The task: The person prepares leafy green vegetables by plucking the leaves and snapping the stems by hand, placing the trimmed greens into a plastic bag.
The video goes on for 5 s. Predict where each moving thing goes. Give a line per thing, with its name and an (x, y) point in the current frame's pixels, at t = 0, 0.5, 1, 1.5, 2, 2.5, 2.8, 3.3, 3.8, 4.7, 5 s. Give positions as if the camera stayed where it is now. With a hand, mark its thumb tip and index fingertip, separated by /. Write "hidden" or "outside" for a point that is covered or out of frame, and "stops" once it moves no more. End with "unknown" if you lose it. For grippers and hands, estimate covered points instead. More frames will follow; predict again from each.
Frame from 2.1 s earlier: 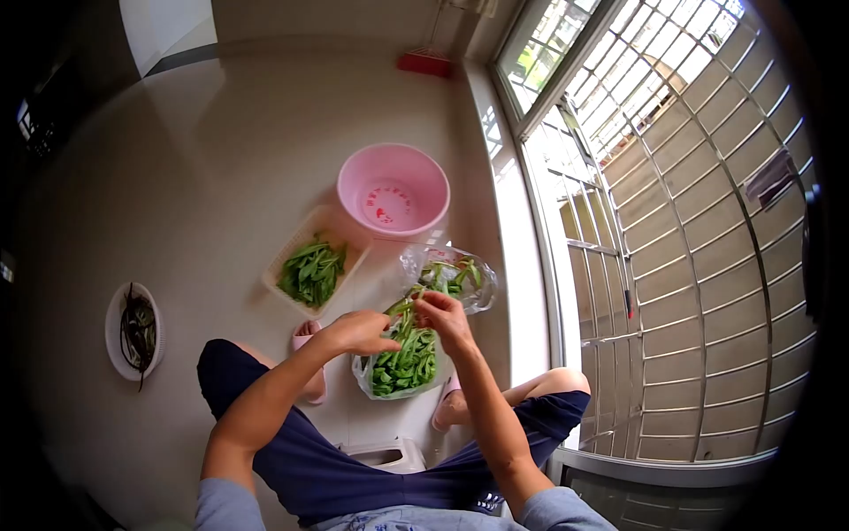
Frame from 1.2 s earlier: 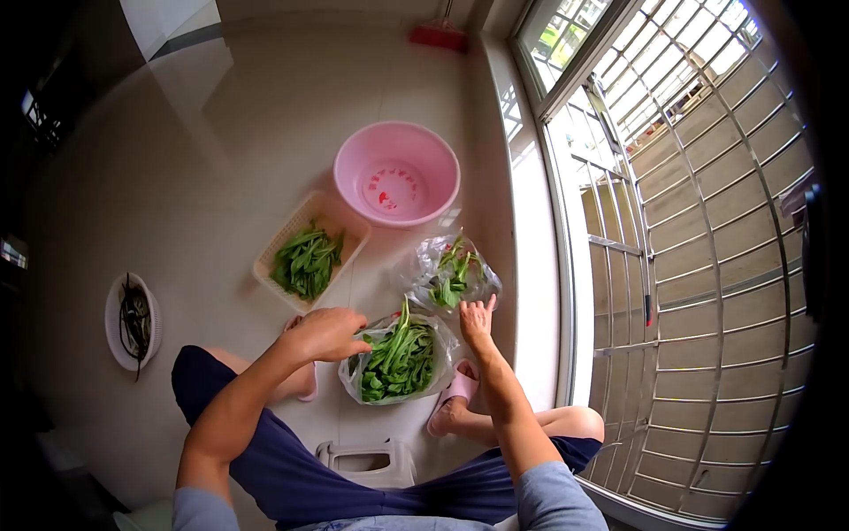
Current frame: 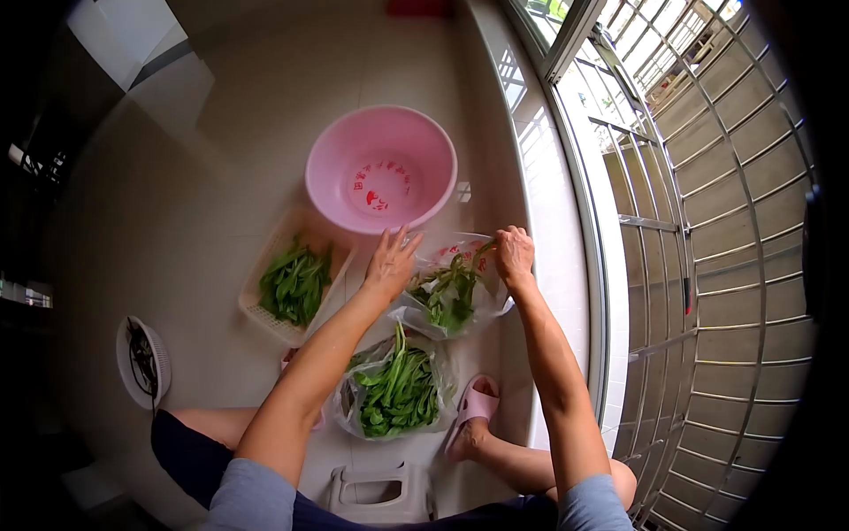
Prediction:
clear plastic bag with red print: (451, 284) (454, 295) (448, 299) stops
leafy green stalk: hidden hidden hidden (397, 366) (404, 384) (394, 452) (398, 465) (398, 448) (383, 461) (392, 449) (389, 442)
left hand: (404, 271)/(400, 259) (398, 312)/(409, 293) (401, 349)/(404, 313) (354, 400)/(347, 375) (377, 409)/(367, 383) (366, 429)/(370, 418) (364, 430)/(362, 423) (360, 400)/(358, 399) (348, 411)/(348, 411) (354, 423)/(355, 420) (367, 438)/(366, 430)
right hand: (498, 242)/(498, 240) (472, 339)/(474, 339) (497, 311)/(500, 295) (386, 373)/(402, 369) (421, 401)/(420, 393) (433, 439)/(428, 425) (441, 452)/(435, 434) (414, 437)/(408, 436) (396, 465)/(391, 456) (430, 419)/(427, 414) (433, 410)/(430, 404)

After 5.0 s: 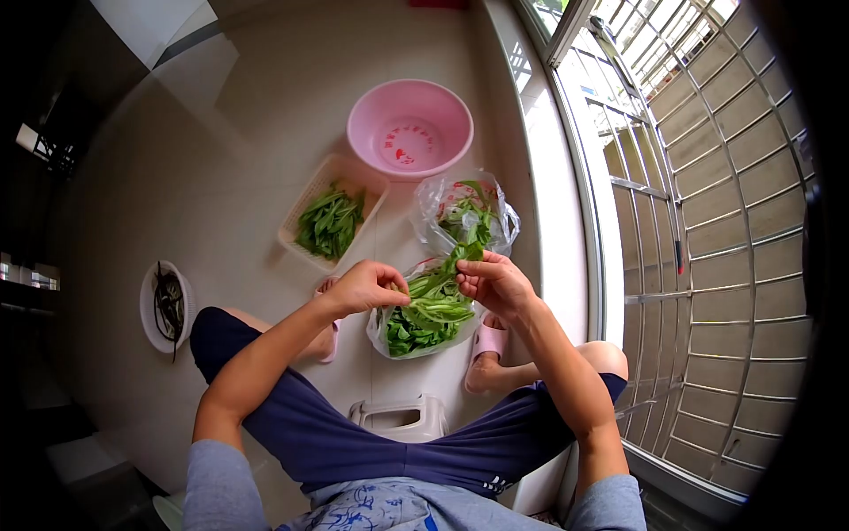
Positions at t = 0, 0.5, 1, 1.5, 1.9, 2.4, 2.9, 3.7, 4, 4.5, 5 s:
leafy green stalk: (427, 301) (424, 290) (418, 285) (413, 288) (415, 291) (404, 301) (399, 296) (443, 302) (434, 294) (428, 284) (378, 282)
torn green leaf: (466, 254) (462, 256) (494, 218) hidden hidden hidden hidden hidden hidden hidden hidden
left hand: (408, 302)/(406, 299) (392, 280)/(397, 278) (379, 271)/(382, 272) (385, 273)/(387, 277) (394, 273)/(398, 277) (383, 303)/(383, 305) (375, 284)/(375, 289) (433, 262)/(441, 265) (422, 255)/(435, 258) (415, 252)/(424, 249) (377, 238)/(385, 235)
right hand: (464, 263)/(462, 259) (461, 259)/(461, 249) (487, 227)/(487, 221) (432, 263)/(428, 248) (423, 270)/(421, 267) (392, 205)/(386, 193) (414, 281)/(409, 275) (456, 268)/(448, 283) (457, 288)/(450, 293) (456, 279)/(456, 280) (458, 241)/(452, 239)

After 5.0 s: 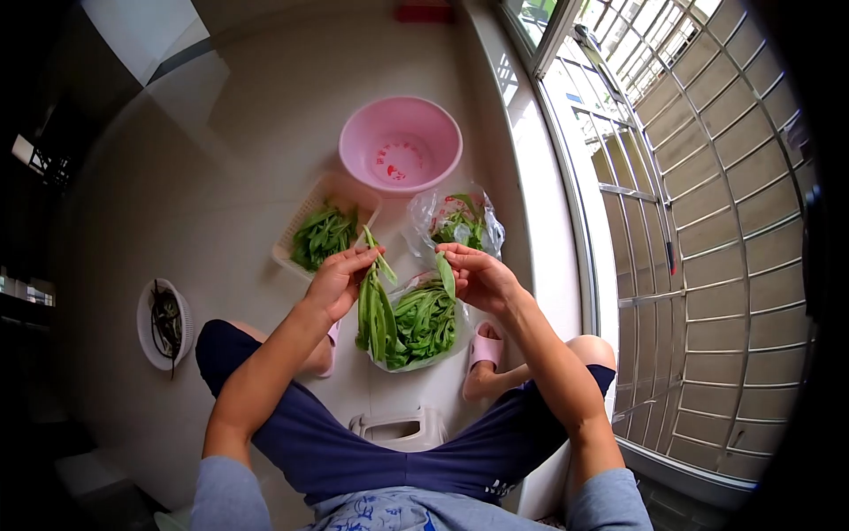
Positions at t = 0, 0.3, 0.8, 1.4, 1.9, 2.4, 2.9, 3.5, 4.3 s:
leafy green stalk: (374, 295) (349, 303) (333, 300) (315, 289) (303, 273) (331, 277) (404, 302) (418, 304) (400, 290)
oval green leaf: (446, 275) (379, 239) (345, 201) (321, 201) (312, 217) hidden hidden hidden hidden
left hand: (372, 252)/(379, 250) (346, 263)/(346, 262) (331, 262)/(330, 262) (306, 250)/(310, 249) (288, 236)/(291, 236) (325, 235)/(324, 236) (413, 260)/(406, 261) (423, 262)/(418, 261) (394, 238)/(391, 238)
right hand: (450, 253)/(445, 251) (408, 222)/(407, 219) (354, 214)/(344, 210) (349, 209)/(351, 208) (322, 221)/(321, 195) (342, 263)/(356, 258) (410, 283)/(415, 280) (425, 279)/(427, 291) (427, 272)/(421, 277)

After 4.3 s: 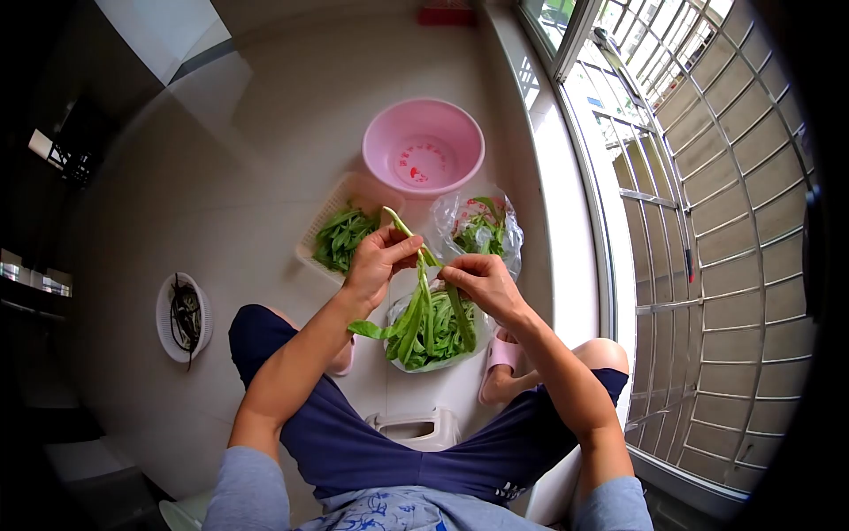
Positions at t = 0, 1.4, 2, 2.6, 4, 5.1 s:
leafy green stalk: (421, 289) (436, 294) (410, 289) (416, 288) (432, 289) (431, 253)
long green leaves: (460, 312) (466, 323) (512, 304) (485, 291) (456, 320) (424, 299)
left hand: (416, 238)/(413, 239) (432, 273)/(434, 273) (406, 259)/(412, 264) (409, 253)/(417, 258) (425, 250)/(425, 258) (426, 254)/(426, 254)
right hand: (447, 273)/(441, 277) (444, 275)/(443, 287) (478, 244)/(471, 250) (476, 237)/(471, 248) (433, 274)/(437, 282) (430, 254)/(424, 261)

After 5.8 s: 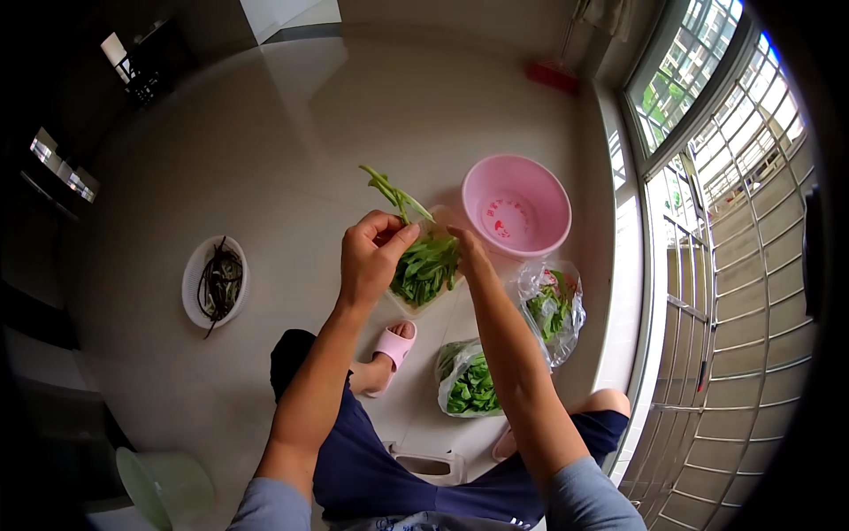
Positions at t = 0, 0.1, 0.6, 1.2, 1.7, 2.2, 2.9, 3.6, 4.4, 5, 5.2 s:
leafy green stalk: (418, 210) (394, 191) (514, 275) hidden hidden hidden hidden hidden hidden hidden hidden
leafy green stalk: hidden hidden hidden hidden hidden (507, 363) (529, 400) (541, 389) (543, 397) (549, 397) (552, 391)
right hand: (447, 229)/(447, 229) (459, 226)/(459, 229) (518, 286)/(511, 279) (536, 341)/(531, 336) (505, 352)/(504, 341) (518, 361)/(518, 359) (561, 369)/(560, 354) (546, 383)/(539, 382) (550, 379)/(542, 377) (533, 387)/(530, 386) (543, 376)/(536, 377)

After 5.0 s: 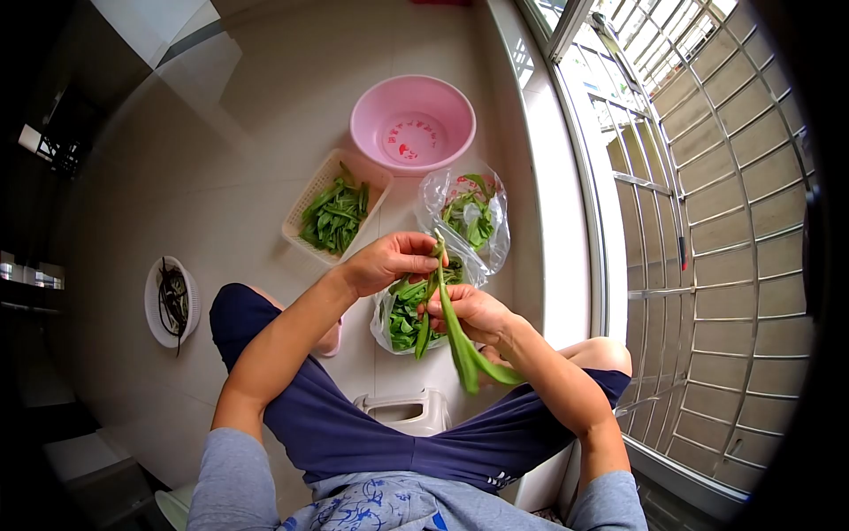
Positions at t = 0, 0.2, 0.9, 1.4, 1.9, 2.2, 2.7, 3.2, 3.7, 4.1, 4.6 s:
leafy green stalk: (450, 312) (453, 304) (443, 284) (441, 288) (439, 308) (434, 312) (427, 313) (424, 300) (423, 290) stops
long narrow green leaf: hidden hidden hidden hidden (466, 347) (486, 345) (488, 339) (494, 330) (500, 320) (492, 334) (500, 327)
left hand: (435, 261)/(446, 258) (432, 256)/(438, 255) (426, 246)/(434, 246) (440, 256)/(441, 259) (434, 275)/(425, 281) (437, 278)/(432, 286) (433, 271)/(431, 282) (428, 256)/(428, 266) (417, 240)/(410, 249) (416, 232)/(411, 243) (419, 254)/(419, 256)
right hand: (430, 303)/(426, 304) (440, 288)/(433, 291) (468, 256)/(462, 259) (442, 289)/(445, 282) (440, 291)/(443, 298) (435, 297)/(440, 305) (440, 286)/(439, 295) (458, 252)/(457, 269) (454, 259)/(455, 263) (439, 289)/(442, 288) (452, 286)/(447, 284)

